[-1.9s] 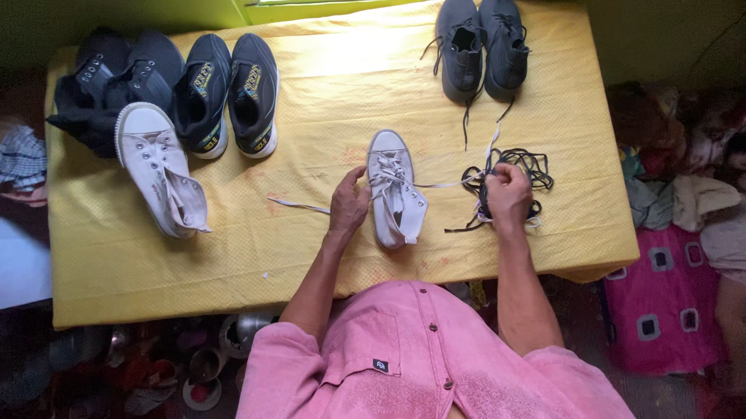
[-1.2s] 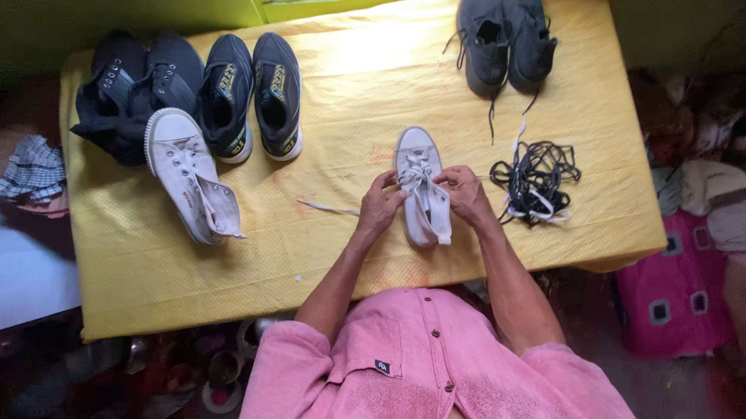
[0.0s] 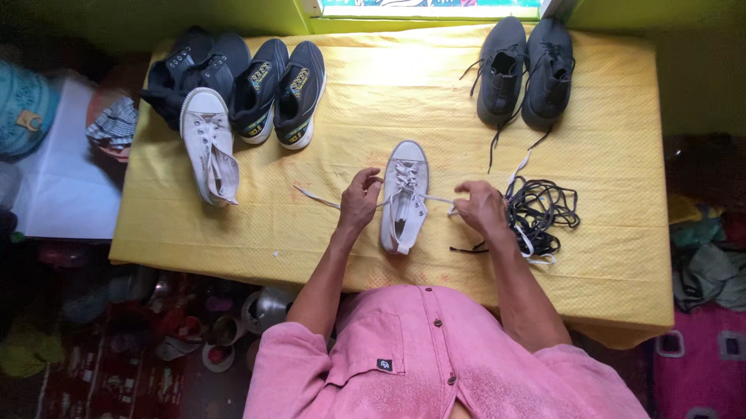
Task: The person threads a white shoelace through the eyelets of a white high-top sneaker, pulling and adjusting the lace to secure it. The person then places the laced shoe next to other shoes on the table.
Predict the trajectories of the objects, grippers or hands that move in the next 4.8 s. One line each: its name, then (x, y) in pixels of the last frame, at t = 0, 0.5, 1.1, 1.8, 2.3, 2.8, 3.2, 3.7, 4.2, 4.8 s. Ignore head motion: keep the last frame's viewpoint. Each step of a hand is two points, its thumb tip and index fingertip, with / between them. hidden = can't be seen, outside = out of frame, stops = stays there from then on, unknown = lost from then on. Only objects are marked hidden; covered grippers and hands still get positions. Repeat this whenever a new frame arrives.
left hand: (378, 183)/(377, 170) (394, 187)/(395, 167) (408, 209)/(393, 180) (389, 206)/(385, 185) (383, 208)/(384, 185) (391, 204)/(386, 184) (389, 204)/(381, 185) (389, 205)/(381, 185) (379, 194)/(383, 186) (368, 197)/(360, 182)
right hand: (458, 200)/(457, 193) (421, 199)/(422, 193) (441, 196)/(443, 189) (496, 176)/(488, 163) (492, 144)/(484, 137) (432, 158)/(426, 149) (404, 194)/(406, 190) (405, 200)/(407, 195) (402, 201)/(404, 197) (417, 194)/(418, 177)

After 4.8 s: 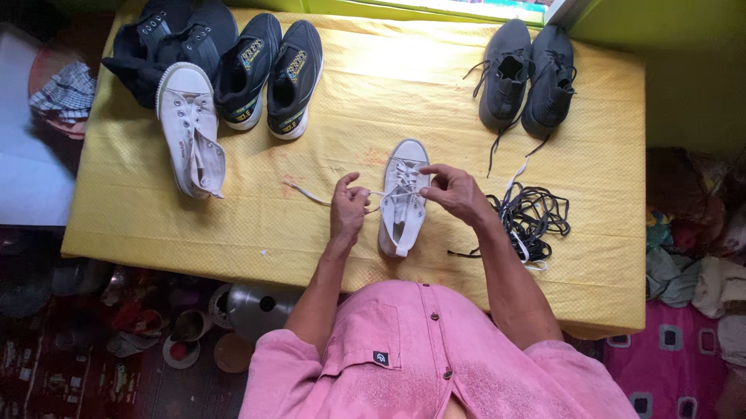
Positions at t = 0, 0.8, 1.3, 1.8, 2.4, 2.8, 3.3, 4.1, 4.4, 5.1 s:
left hand: (366, 192)/(357, 176) (375, 197)/(378, 175) (361, 198)/(362, 181) (386, 205)/(388, 184) (379, 204)/(377, 187) (383, 206)/(379, 189) (362, 182)/(359, 168) (330, 160)/(324, 143) (365, 161)/(356, 146) (369, 161)/(361, 149)
right hand: (421, 192)/(422, 174) (425, 193)/(426, 181) (426, 191)/(426, 185) (420, 193)/(419, 194) (423, 201)/(426, 193) (424, 202)/(426, 194) (425, 203)/(426, 195) (424, 203)/(425, 196) (411, 197)/(412, 192) (411, 194)/(411, 194)

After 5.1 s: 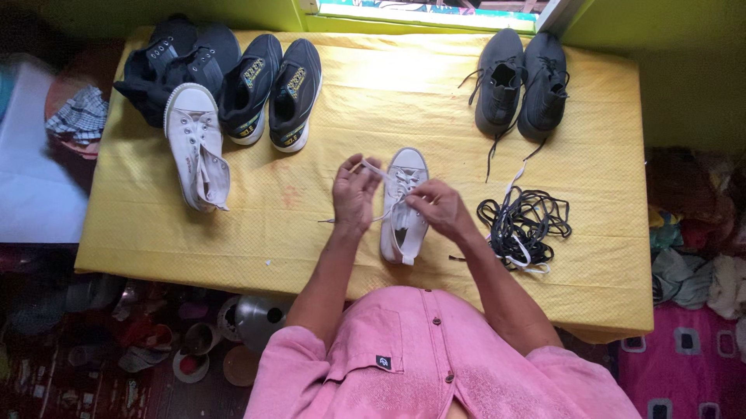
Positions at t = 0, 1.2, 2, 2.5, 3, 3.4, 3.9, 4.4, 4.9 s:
left hand: (366, 170)/(359, 157) (406, 198)/(404, 174) (408, 207)/(410, 179) (411, 208)/(411, 178) (380, 187)/(379, 171) (395, 199)/(395, 180) (384, 197)/(386, 180) (390, 199)/(382, 180) (398, 213)/(389, 184)
right hand: (408, 200)/(408, 200) (421, 203)/(425, 199) (422, 213)/(419, 201) (418, 209)/(416, 208) (442, 207)/(443, 207) (422, 212)/(420, 210) (454, 195)/(452, 194) (488, 178)/(494, 169) (426, 211)/(425, 206)

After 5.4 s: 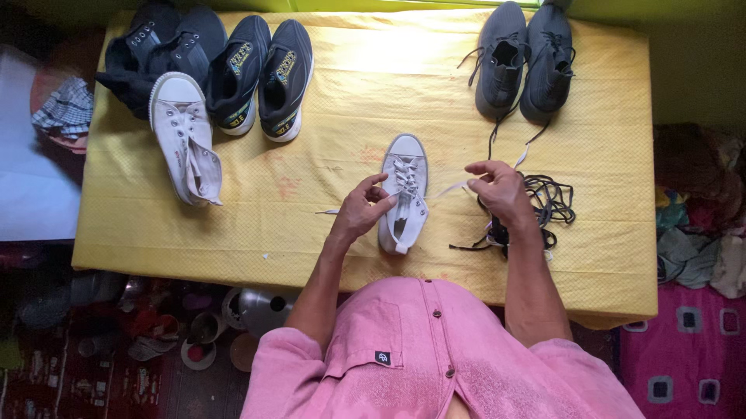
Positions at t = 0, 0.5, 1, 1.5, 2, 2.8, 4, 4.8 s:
white high-top sneaker: (403, 193) (404, 193) (402, 196) (399, 195) (392, 182) (391, 156) (369, 167) (356, 174)
white shoelace: (406, 183) (405, 181) (404, 183) (400, 180) (394, 170) (393, 148) (371, 153) (363, 161)
left hand: (391, 200)/(385, 177) (388, 207)/(388, 182) (400, 205)/(386, 181) (382, 196)/(376, 164) (375, 191)/(364, 164) (379, 175)/(373, 158) (307, 146)/(297, 128) (334, 180)/(329, 159)
right hand: (470, 182)/(470, 169) (416, 205)/(416, 195) (421, 189)/(417, 196) (415, 195)/(421, 179) (412, 192)/(416, 176) (436, 156)/(432, 152) (456, 142)/(447, 125) (408, 146)/(411, 139)

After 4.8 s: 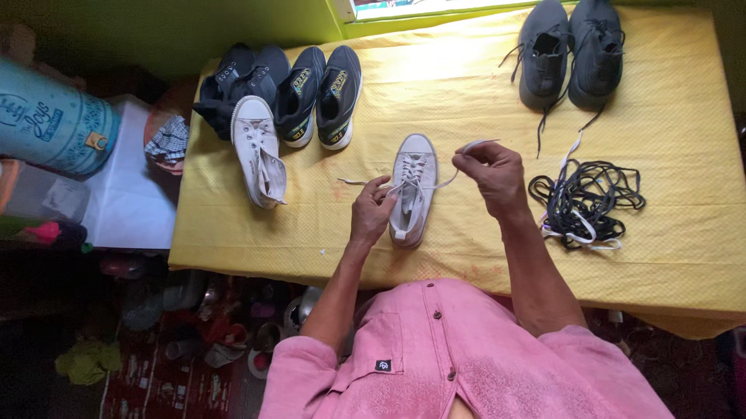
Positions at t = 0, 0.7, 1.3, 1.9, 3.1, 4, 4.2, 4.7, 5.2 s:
left hand: (394, 197)/(389, 178) (384, 201)/(380, 178) (385, 200)/(382, 177) (384, 195)/(381, 179) (321, 196)/(313, 188) (375, 197)/(369, 178) (380, 208)/(379, 194) (375, 180)/(374, 180) (334, 151)/(341, 144)
right hand: (456, 159)/(458, 153) (421, 173)/(422, 172) (417, 179)/(418, 178) (413, 180)/(417, 177) (421, 173)/(419, 179) (419, 196)/(429, 194) (422, 198)/(430, 201) (416, 187)/(425, 199) (428, 171)/(428, 191)

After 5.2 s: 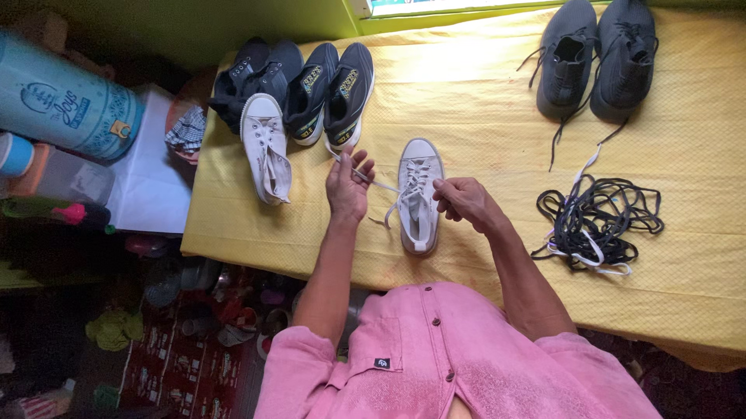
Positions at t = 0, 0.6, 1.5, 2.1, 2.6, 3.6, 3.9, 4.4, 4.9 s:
left hand: (344, 156)/(353, 149) (401, 182)/(406, 173) (405, 186)/(404, 181) (413, 203)/(411, 199) (411, 205)/(410, 200) (414, 202)/(411, 198) (419, 205)/(416, 199) (398, 192)/(397, 182) (401, 210)/(399, 194)
right hand: (437, 181)/(437, 201) (432, 180)/(431, 173) (426, 187)/(427, 181) (432, 204)/(430, 187) (432, 204)/(430, 187) (432, 203)/(431, 186) (437, 190)/(434, 187) (449, 200)/(449, 203) (462, 183)/(461, 185)

